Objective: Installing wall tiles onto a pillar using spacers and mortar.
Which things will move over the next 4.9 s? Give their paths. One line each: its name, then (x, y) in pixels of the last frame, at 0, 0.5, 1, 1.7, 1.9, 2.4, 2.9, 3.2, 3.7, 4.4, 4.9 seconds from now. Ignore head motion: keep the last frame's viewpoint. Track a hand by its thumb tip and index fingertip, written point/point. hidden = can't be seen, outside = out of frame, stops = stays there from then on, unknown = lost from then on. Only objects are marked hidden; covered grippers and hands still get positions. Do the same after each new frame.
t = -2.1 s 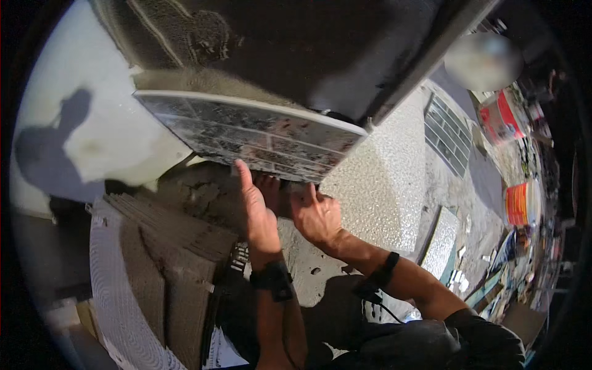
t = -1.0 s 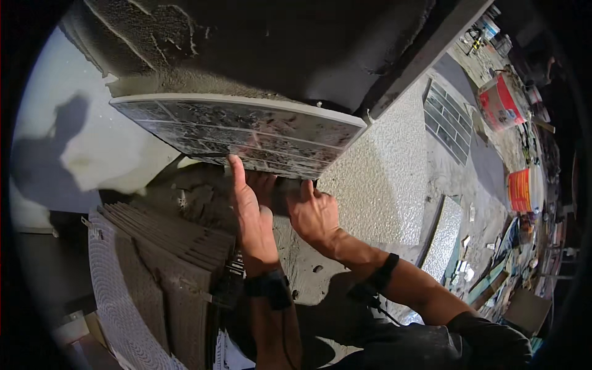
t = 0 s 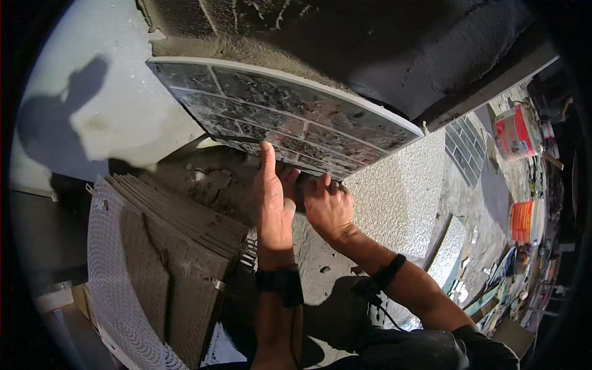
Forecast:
dark green brick-pattern wall tile: (276, 118) (279, 107) (264, 110) (281, 107) (275, 111) (274, 111) (265, 118) (280, 121) (272, 127) stops
small dark spacer shim: hidden hidden hidden hidden hidden hidden hidden hidden hidden (401, 252) (375, 195)
left hand: (263, 143)/(280, 146) (296, 137)/(295, 151) (292, 142)/(278, 156) (301, 147)/(282, 161) (293, 153)/(274, 164) (288, 149)/(275, 164) (273, 153)/(265, 166) (278, 150)/(275, 161) (264, 170)/(271, 171) (310, 85)/(295, 77) (162, 114)/(144, 120)
right hand: (311, 193)/(316, 189) (313, 201)/(300, 182) (245, 195)/(246, 185) (249, 186)/(242, 170) (245, 193)/(240, 181) (248, 187)/(247, 175) (251, 189)/(248, 179) (243, 199)/(242, 184) (393, 271)/(394, 256) (395, 256)/(396, 252) (368, 201)/(374, 193)

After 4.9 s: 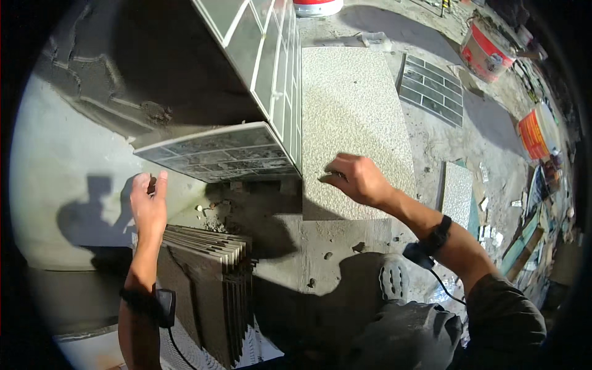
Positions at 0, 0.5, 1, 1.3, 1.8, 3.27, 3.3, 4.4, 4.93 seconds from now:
dark green brick-pattern wall tile: (227, 155) (234, 150) (235, 147) (234, 148) (234, 146) (241, 144) (241, 144) (252, 129) (234, 153)
small dark spacer shim: (331, 174) (311, 148) (305, 146) (306, 145) (306, 144) hidden hidden hidden hidden
left hand: (161, 174)/(153, 180) (197, 174)/(187, 178) (193, 163)/(185, 174) (191, 162)/(184, 175) (194, 161)/(184, 174) (196, 161)/(184, 175) (196, 160)/(184, 175) (204, 148)/(192, 160) (194, 167)/(184, 178)
right hand: (326, 181)/(332, 173) (309, 159)/(314, 152) (304, 155)/(305, 151) (304, 155)/(304, 152) (303, 153)/(310, 151) (281, 196)/(277, 191) (282, 195)/(277, 190) (235, 195)/(231, 193) (224, 199)/(221, 199)

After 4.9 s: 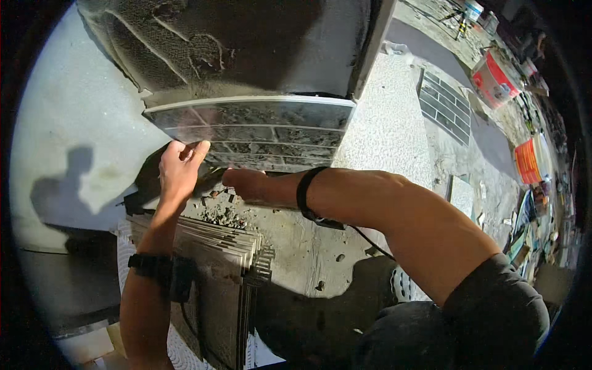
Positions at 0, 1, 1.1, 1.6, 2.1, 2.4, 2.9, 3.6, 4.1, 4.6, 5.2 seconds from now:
dark green brick-pattern wall tile: (259, 132) (268, 125) (267, 127) (253, 134) (253, 139) (255, 138) (260, 133) (267, 131) (270, 129) (272, 126) (274, 123)
small dark spacer shim: hidden hidden hidden (194, 146) (206, 138) (206, 129) (220, 141) hidden hidden hidden hidden
left hand: (210, 140)/(193, 152) (227, 122)/(218, 135) (222, 122)/(218, 132) (206, 128)/(191, 141) (175, 129)/(179, 135) (169, 128)/(176, 135) (193, 124)/(191, 133) (245, 130)/(223, 141) (251, 129)/(227, 137) (268, 133)/(238, 146) (270, 133)/(251, 143)
right hand: (228, 183)/(224, 184) (266, 181)/(273, 168) (254, 171)/(267, 167) (195, 157)/(200, 143) (203, 138)/(213, 139) (206, 131)/(216, 142) (219, 138)/(227, 146) (249, 173)/(261, 176) (250, 171)/(260, 176) (257, 171)/(271, 175) (255, 170)/(270, 175)

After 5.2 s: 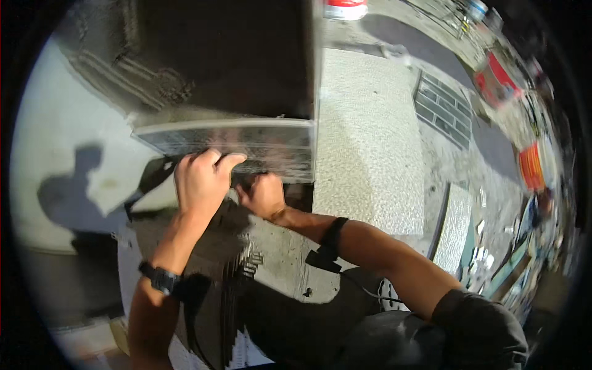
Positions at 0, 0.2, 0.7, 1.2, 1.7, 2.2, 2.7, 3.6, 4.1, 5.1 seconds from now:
dark green brick-pattern wall tile: (242, 145) (236, 156) (237, 155) (238, 153) (240, 151) (239, 149) (239, 147) (246, 145) (247, 143) (237, 153)
left hand: (238, 156)/(223, 166) (225, 163)/(215, 167) (254, 173)/(241, 169) (260, 167)/(247, 167) (271, 160)/(243, 176) (273, 159)/(243, 180) (272, 160)/(237, 182) (229, 147)/(207, 164) (232, 149)/(213, 156) (374, 261)/(377, 237)
right hand: (236, 187)/(251, 190) (228, 192)/(241, 195) (226, 194)/(232, 181) (229, 196)/(237, 197) (235, 194)/(250, 199) (234, 198)/(247, 199) (230, 197)/(243, 196) (222, 180)/(236, 184) (220, 176)/(234, 183) (432, 237)/(461, 228)

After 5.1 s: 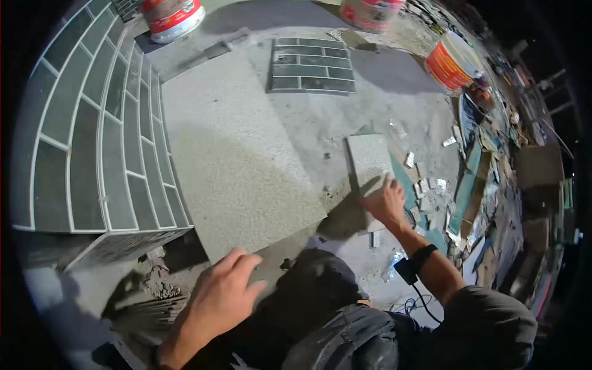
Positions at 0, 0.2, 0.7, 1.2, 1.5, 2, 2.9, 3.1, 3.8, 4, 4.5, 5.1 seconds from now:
small white textured cut tile: (372, 176) (391, 172) (335, 159) (223, 261) (216, 275) (177, 280) (176, 268) stops
left hand: (264, 283)/(257, 260) (325, 247)/(313, 227) (383, 236)/(372, 203) (273, 287)/(275, 283) (271, 290)/(267, 289) (188, 289)/(184, 281) (183, 273)/(179, 269) (183, 273)/(180, 268) (178, 277)/(178, 269) (177, 278)/(181, 273) (179, 270)/(184, 270) (180, 268)/(179, 266)
right hand: (361, 201)/(392, 175) (383, 192)/(395, 167) (357, 252)/(394, 151) (315, 236)/(294, 218) (280, 251)/(256, 240) (302, 228)/(298, 223) (330, 180)/(327, 186) (325, 189)/(325, 195) (288, 112)/(285, 114) (277, 114)/(273, 111) stops

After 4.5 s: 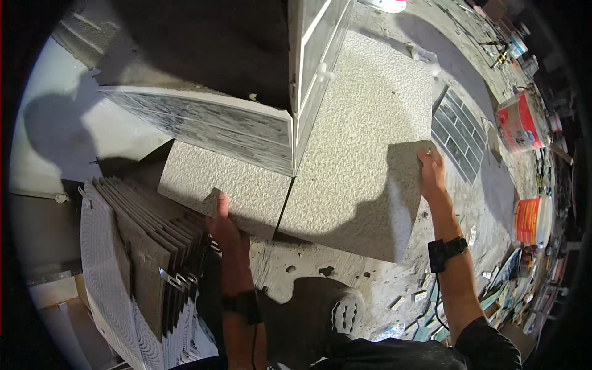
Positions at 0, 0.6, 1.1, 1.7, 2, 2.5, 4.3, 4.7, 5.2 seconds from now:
dark green brick-pattern wall tile: (213, 126) (213, 126) (213, 126) (213, 126) (213, 126) (213, 126) (213, 126) (196, 79) (186, 84)
small white textured cut tile: (225, 188) (224, 189) (225, 189) (226, 204) (244, 217) (256, 231) (214, 240) stops
left hand: (221, 195)/(220, 196) (225, 196)/(221, 189) (227, 196)/(221, 188) (234, 213)/(225, 208) (256, 224)/(249, 218) (265, 243)/(247, 243) (279, 163)/(248, 137) (281, 126)/(232, 112) (271, 132)/(229, 114)
right hand: (421, 149)/(419, 142) (420, 148)/(418, 140) (420, 148)/(417, 140) (420, 148)/(418, 141) (421, 147)/(417, 140) (419, 147)/(417, 143) (155, 206)/(163, 198) (170, 146)/(173, 138) (170, 148)/(170, 139)

